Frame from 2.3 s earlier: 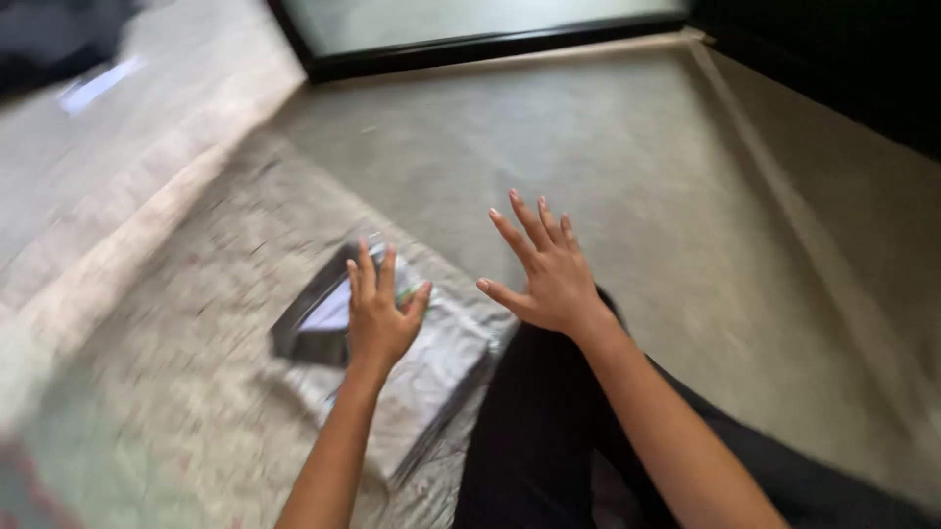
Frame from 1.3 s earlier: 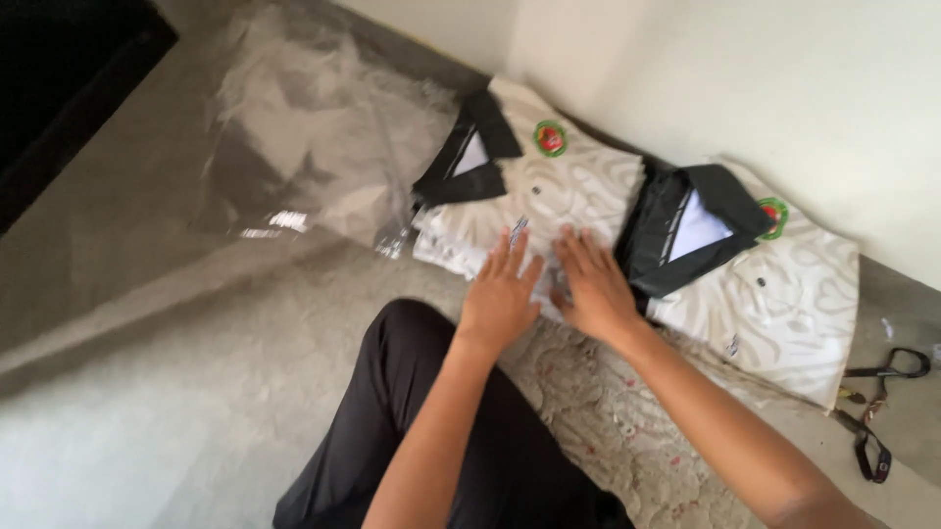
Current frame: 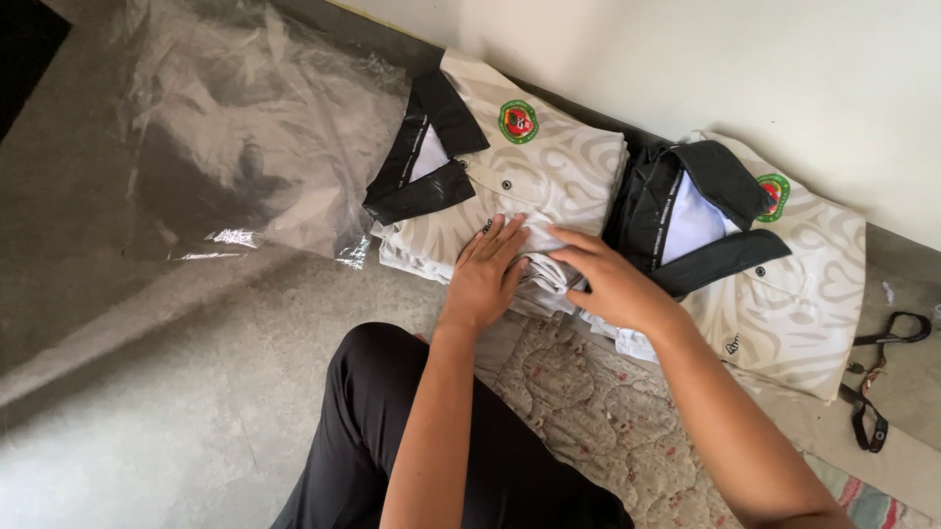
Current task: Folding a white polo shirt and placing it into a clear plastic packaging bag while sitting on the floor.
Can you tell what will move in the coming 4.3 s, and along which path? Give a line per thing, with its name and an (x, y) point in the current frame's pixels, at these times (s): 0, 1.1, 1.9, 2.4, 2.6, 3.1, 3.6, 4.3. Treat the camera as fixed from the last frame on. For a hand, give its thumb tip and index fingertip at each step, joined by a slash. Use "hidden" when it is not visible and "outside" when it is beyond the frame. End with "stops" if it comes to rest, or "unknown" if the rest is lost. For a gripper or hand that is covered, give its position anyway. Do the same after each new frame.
white polo shirt with black collar: (503, 179) (497, 182) (485, 180) (496, 189) (491, 196) (497, 195) (496, 211) (498, 217)
left hand: (527, 262)/(528, 228) (507, 263)/(497, 255) (360, 257)/(433, 268) (363, 260)/(412, 248) (362, 266)/(409, 250) (367, 265)/(394, 259) (414, 277)/(403, 226) (428, 256)/(427, 242)
right hand: (573, 297)/(552, 256) (568, 298)/(562, 282) (596, 211)/(594, 224) (441, 282)/(415, 225) (414, 260)/(395, 208) (460, 201)/(458, 176) (438, 263)/(426, 230) (419, 152)/(421, 97)

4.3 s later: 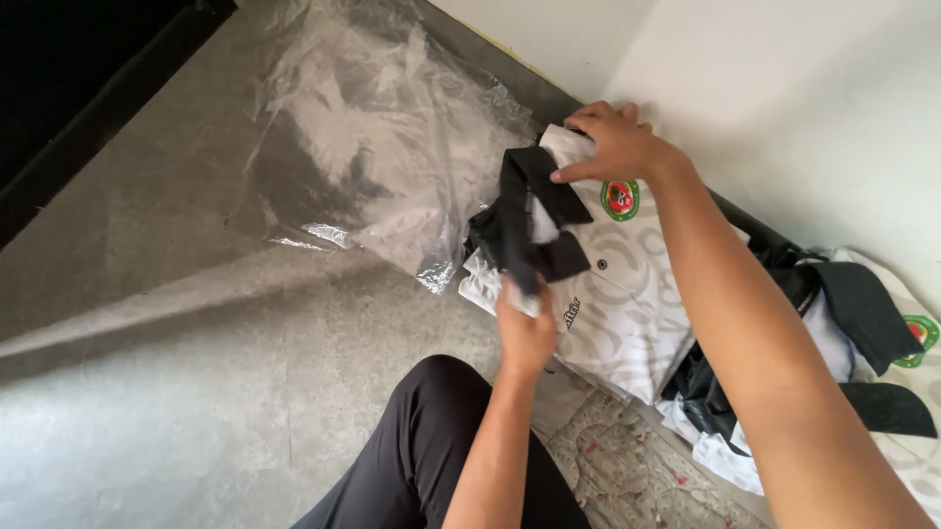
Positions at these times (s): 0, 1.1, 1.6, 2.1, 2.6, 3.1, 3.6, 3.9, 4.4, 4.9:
white polo shirt with black collar: (617, 267) (633, 280) (614, 270) (445, 294) (272, 411) (211, 451) (209, 456) (222, 434) (219, 436) (159, 472)
left hand: (540, 286)/(542, 272) (543, 293)/(518, 264) (504, 275)/(496, 261) (341, 306)/(331, 296) (213, 453)/(216, 451) (117, 439)/(93, 456) (84, 449)/(86, 457) (104, 446)/(107, 448) (88, 447)/(88, 446) (89, 451)/(42, 460)
right hand: (555, 181)/(567, 126) (574, 181)/(570, 150) (553, 157)/(555, 139) (348, 205)/(350, 181) (185, 376)/(176, 338) (183, 345)/(203, 301) (195, 335)/(218, 296) (227, 299)/(251, 283) (227, 289)/(239, 275) (161, 337)/(147, 313)

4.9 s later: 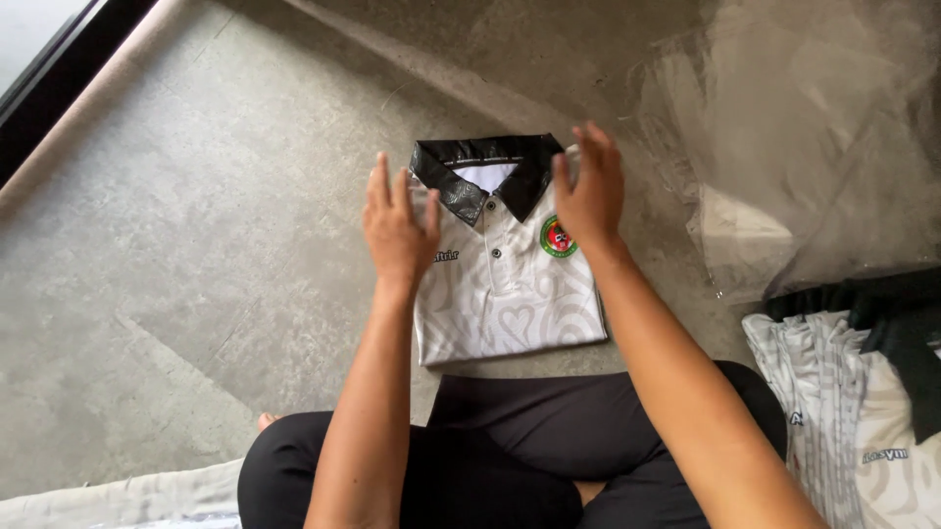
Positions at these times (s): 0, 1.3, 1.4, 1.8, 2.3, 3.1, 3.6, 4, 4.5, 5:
white polo shirt with black collar: (500, 257) (500, 257) (500, 257) (503, 250) (499, 242) (498, 248) (495, 234) (495, 234) (502, 250) (502, 250)
left hand: (434, 191)/(406, 168) (467, 238)/(443, 205) (457, 245)/(428, 213) (432, 312)/(421, 306) (431, 303)/(422, 299) (435, 300)/(417, 304) (433, 281)/(417, 281) (418, 281)/(415, 281) (500, 319)/(473, 261) (503, 314)/(477, 257)
right hand: (558, 157)/(574, 132) (538, 222)/(563, 181) (556, 238)/(584, 199) (581, 285)/(601, 280) (587, 296)/(598, 289) (590, 296)/(604, 288) (581, 265)/(592, 267) (590, 273)/(592, 273) (523, 308)/(534, 257) (523, 300)/(536, 250)

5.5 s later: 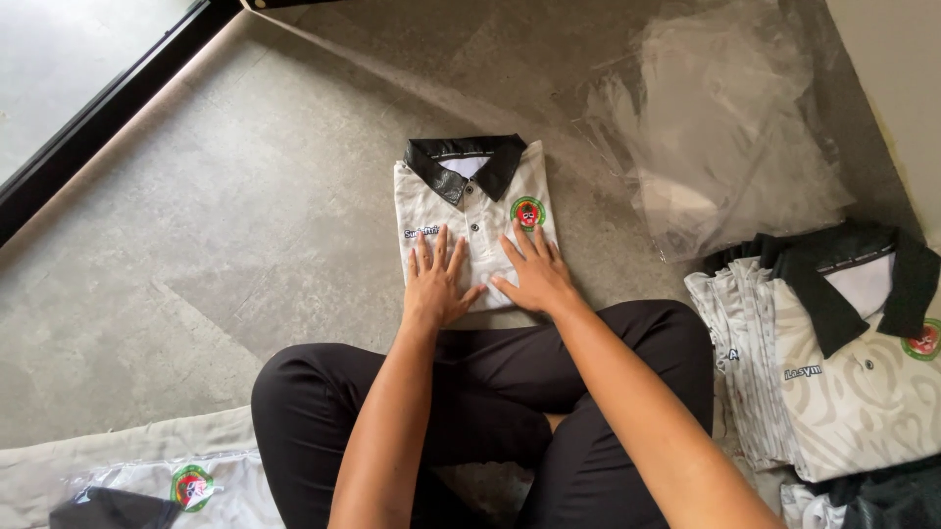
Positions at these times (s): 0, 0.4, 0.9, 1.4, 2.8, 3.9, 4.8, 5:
clear plastic packaging bag: hidden hidden hidden hidden (689, 207) (658, 212) (478, 215) (481, 219)
left hand: (485, 289)/(460, 241) (485, 287)/(462, 239) (487, 283)/(469, 240) (485, 252)/(481, 226) (635, 189)/(633, 191) (585, 175)/(583, 174) (404, 246)/(397, 246) (409, 248)/(395, 248)
right hand: (496, 282)/(504, 239) (495, 279)/(507, 235) (493, 279)/(505, 235) (521, 232)/(533, 220) (781, 219)/(779, 228) (744, 196)/(740, 196) (563, 238)/(564, 233) (567, 241)/(568, 237)

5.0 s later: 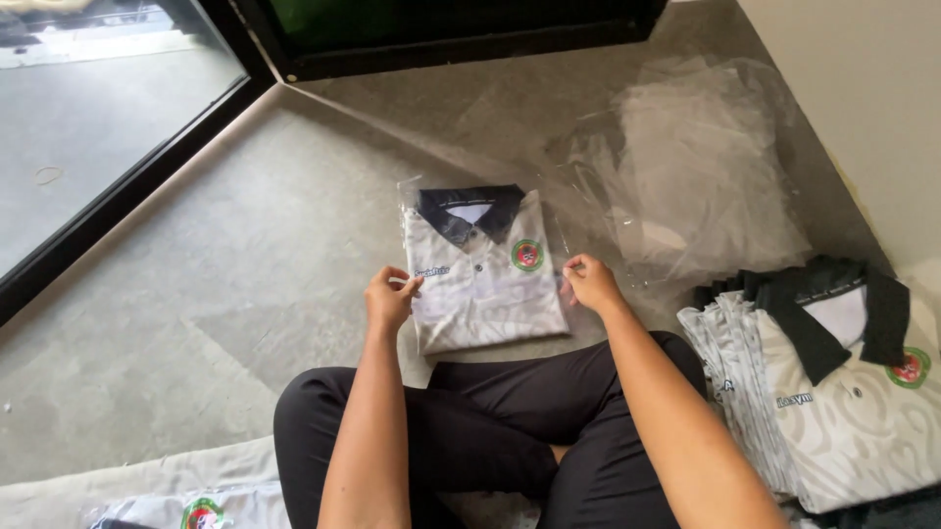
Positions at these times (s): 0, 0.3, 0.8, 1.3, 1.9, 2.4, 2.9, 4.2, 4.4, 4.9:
clear plastic packaging bag: (485, 253) (487, 251) (476, 263) (465, 268) (461, 239) (461, 233) (466, 232) (511, 226) (505, 219) (484, 230)
left hand: (419, 279)/(406, 280) (428, 276)/(404, 274) (460, 342)/(446, 311) (469, 331)/(455, 308) (445, 304)/(443, 297) (440, 321)/(444, 291) (467, 327)/(446, 290) (442, 297)/(435, 282) (436, 278)/(434, 266) (441, 289)/(427, 277)
right hand: (566, 273)/(567, 269) (565, 271)/(563, 268) (551, 283)/(561, 253) (522, 311)/(514, 286) (514, 311)/(515, 294) (518, 298)/(521, 283) (551, 263)/(561, 255) (574, 253)/(610, 232) (554, 246)/(572, 209) (514, 282)/(512, 255)

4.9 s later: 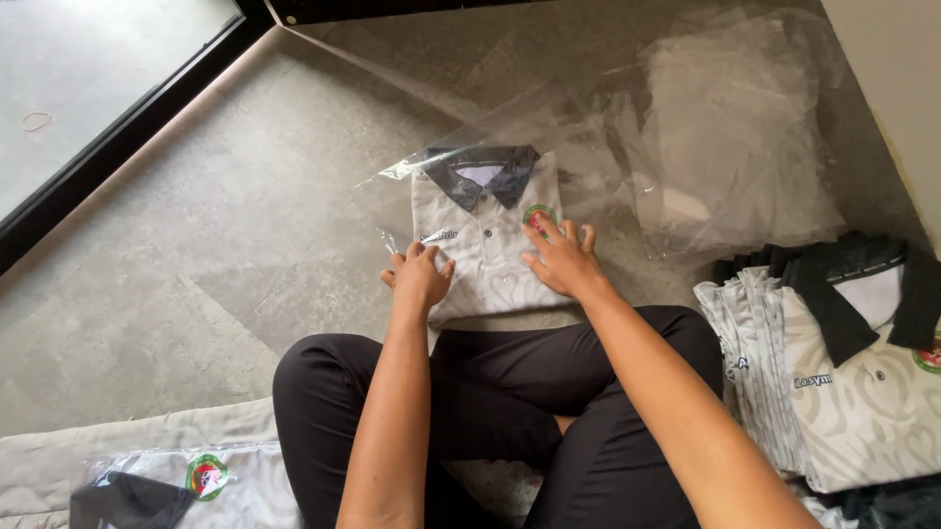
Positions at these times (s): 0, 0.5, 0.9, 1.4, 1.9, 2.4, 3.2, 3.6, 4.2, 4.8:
white polo shirt with black collar: (490, 237) (490, 237) (490, 237) (490, 237) (490, 237) (484, 247) (498, 235) (515, 246) (535, 241) (538, 237)
clear plastic packaging bag: (497, 203) (433, 247) (424, 243) (391, 258) (338, 271) (334, 274) (328, 280) (329, 282) (330, 275) (335, 269)
left hand: (451, 264)/(436, 251) (451, 289)/(436, 254) (449, 283)/(433, 249) (451, 280)/(432, 245) (429, 286)/(413, 244) (441, 271)/(414, 240) (441, 264)/(411, 241) (438, 263)/(410, 239) (439, 291)/(412, 248) (438, 307)/(420, 250)
right hand: (526, 257)/(525, 229) (502, 287)/(496, 259) (515, 260)/(513, 233) (526, 267)/(518, 228) (497, 286)/(485, 237) (481, 299)/(463, 250) (456, 270)/(471, 223) (464, 240)/(509, 220) (487, 229)/(530, 215) (491, 228)/(533, 213)

